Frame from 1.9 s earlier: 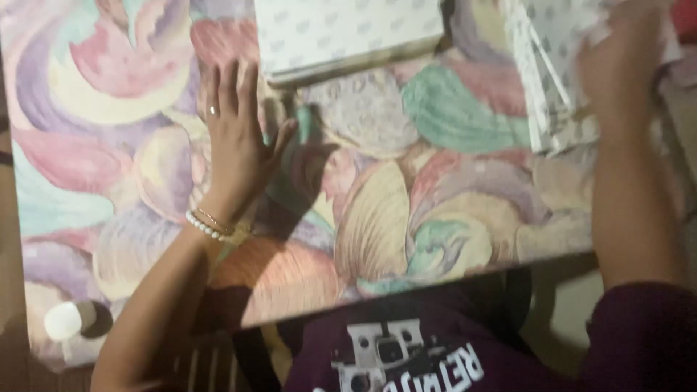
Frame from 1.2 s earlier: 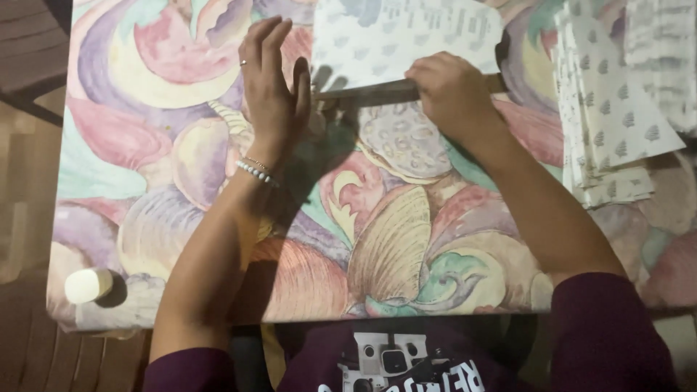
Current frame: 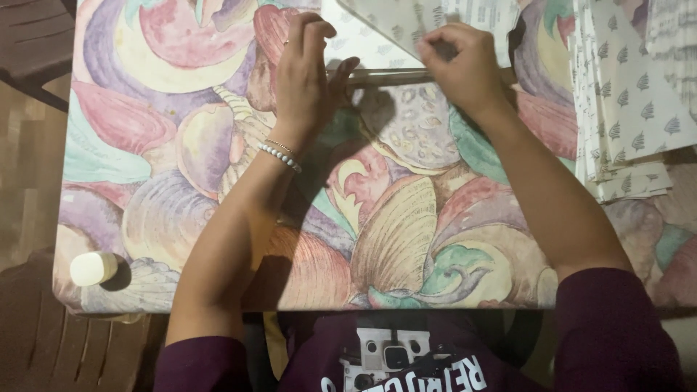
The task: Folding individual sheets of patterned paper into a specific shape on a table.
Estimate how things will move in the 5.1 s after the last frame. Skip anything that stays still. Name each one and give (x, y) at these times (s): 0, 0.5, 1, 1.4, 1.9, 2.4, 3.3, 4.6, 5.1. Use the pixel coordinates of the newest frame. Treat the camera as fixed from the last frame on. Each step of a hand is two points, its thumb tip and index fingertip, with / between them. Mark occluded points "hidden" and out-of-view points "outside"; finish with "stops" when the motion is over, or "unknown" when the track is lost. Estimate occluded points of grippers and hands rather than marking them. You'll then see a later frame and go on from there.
patterned paper sheet: (414, 24) (409, 28) (402, 28) (402, 24) (400, 40) (407, 168) (427, 104) (417, 95) (414, 94)
left hand: (352, 51)/(330, 37) (346, 72)/(357, 62) (349, 58)/(353, 58) (340, 55)/(355, 61) (285, 41)/(297, 36) (362, 132)/(353, 113) (324, 101)/(327, 97) (315, 94)/(323, 94) (321, 107)/(322, 87)
right hand: (420, 45)/(419, 44) (416, 56)/(414, 48) (414, 50)/(412, 41) (400, 67)/(410, 57) (426, 89)/(445, 104) (415, 249)/(413, 220) (472, 130)/(496, 100) (468, 119)/(485, 88) (464, 120)/(482, 98)

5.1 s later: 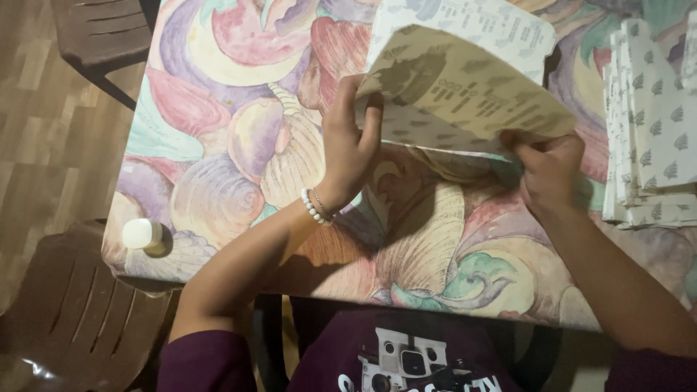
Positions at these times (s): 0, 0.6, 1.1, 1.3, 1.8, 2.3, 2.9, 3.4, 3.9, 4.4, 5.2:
patterned paper sheet: (460, 98) (457, 101) (457, 96) (451, 97) (444, 99) (439, 101) (436, 209) (435, 215) (423, 200) (418, 202) (429, 140)
left hand: (371, 104)/(375, 86) (370, 109)/(375, 88) (372, 107)/(378, 96) (371, 110)/(377, 94) (369, 114)/(376, 103) (371, 113)/(381, 101) (372, 208)/(384, 196) (382, 217)/(369, 189) (373, 133)/(386, 118) (385, 129)/(387, 127) (377, 130)/(384, 129)
right hand: (499, 132)/(518, 113) (484, 139)/(506, 116) (505, 125)/(579, 79) (537, 105)/(561, 68) (475, 59)/(485, 52) (470, 57)/(478, 58) (431, 146)/(426, 142) (439, 149)/(432, 152) (419, 142)/(418, 140) (414, 138)/(415, 142) (465, 109)/(466, 107)

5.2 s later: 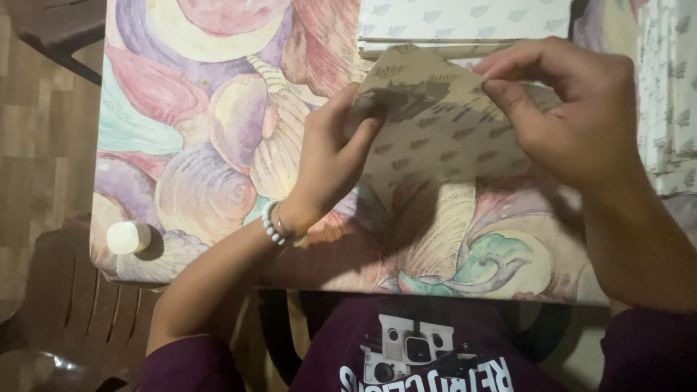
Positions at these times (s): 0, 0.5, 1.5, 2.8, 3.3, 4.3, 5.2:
patterned paper sheet: (441, 120) (450, 109) (438, 196) (430, 198) (430, 199) (447, 194) (446, 199)
left hand: (378, 111)/(387, 108) (376, 120)/(385, 94) (368, 126)/(375, 121) (380, 143)/(369, 145) (373, 150)/(364, 144) (394, 164)/(407, 135) (390, 168)/(409, 132)
right hand: (485, 79)/(486, 76) (497, 68)/(503, 74) (427, 128)/(423, 126) (451, 146)/(406, 126) (445, 145)/(403, 133) (494, 146)/(481, 142) (522, 160)/(460, 138)

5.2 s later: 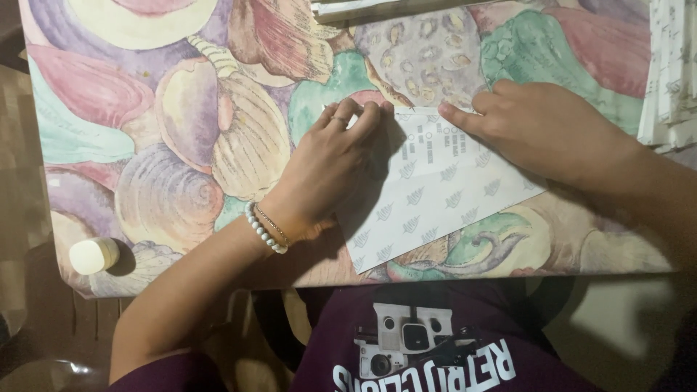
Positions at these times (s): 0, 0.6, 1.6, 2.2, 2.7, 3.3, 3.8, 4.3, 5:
patterned paper sheet: (430, 176) (438, 181) (446, 178) (444, 178) (444, 174) (441, 177) (431, 174) (439, 175) (525, 117)
left hand: (365, 149)/(381, 105) (377, 153)/(421, 99) (410, 148)/(454, 100) (436, 145)/(457, 117) (445, 135)/(478, 103) (450, 136)/(478, 102) (384, 153)/(366, 104) (382, 102)/(382, 99) (472, 98)/(466, 93)
right hand: (514, 123)/(442, 105) (513, 132)/(443, 106) (532, 131)/(485, 110) (548, 129)/(516, 116) (559, 121)/(547, 129) (578, 123)/(521, 120) (581, 125)/(539, 121) (583, 127)/(530, 119) outside

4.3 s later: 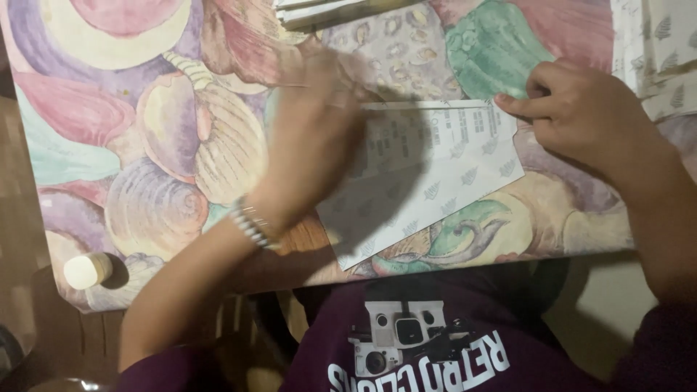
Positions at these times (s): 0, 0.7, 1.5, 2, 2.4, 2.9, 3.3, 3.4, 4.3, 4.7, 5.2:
patterned paper sheet: (414, 169) (481, 104) (471, 33) (481, 145) (458, 134) (446, 117) (460, 116) (465, 122) (468, 134) (460, 138) (447, 139)
left hand: (348, 102)/(347, 99) (429, 90)/(423, 86) (370, 114)/(370, 107) (313, 112)/(321, 76) (327, 118)/(338, 115) (325, 120)/(336, 113) (345, 154)/(352, 151) (360, 181)/(367, 178) (357, 198)/(363, 194) (356, 188)/(361, 184) (356, 206)/(360, 191)
right hand: (552, 110)/(500, 107) (635, 22)/outside (470, 71)/(500, 16) (449, 98)/(371, 73) (428, 87)/(362, 87) (399, 203)/(383, 195) (394, 198)/(383, 187) (392, 202)/(383, 189) (412, 187)/(389, 171) (396, 185)/(388, 180) (428, 185)/(413, 176)

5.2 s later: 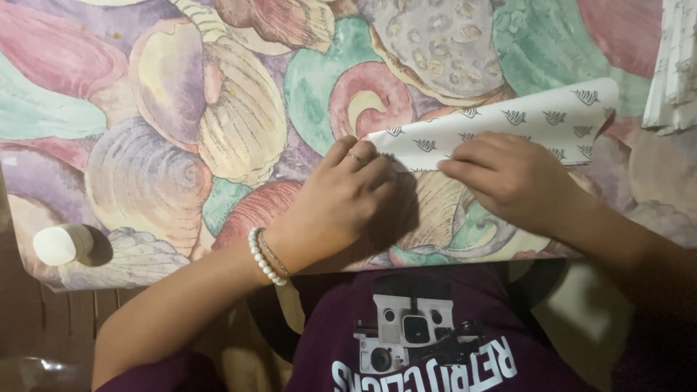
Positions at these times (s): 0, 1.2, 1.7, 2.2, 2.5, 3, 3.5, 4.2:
patterned paper sheet: (490, 128) (509, 122) (492, 132) (507, 130) (502, 130) (502, 127) (495, 127) (503, 127)
left hand: (386, 193)/(390, 178) (393, 182)/(404, 169) (378, 188)/(391, 186) (436, 204)/(459, 176) (417, 187)/(429, 176) (422, 170)/(439, 155) (421, 167)/(424, 169) (432, 196)/(447, 181)
right hand: (458, 176)/(443, 165) (438, 168)/(432, 116) (566, 109)/(564, 82) (513, 171)/(501, 165) (547, 164)/(527, 163) (500, 183)/(503, 118) (523, 112)/(508, 110) (508, 180)/(491, 164)

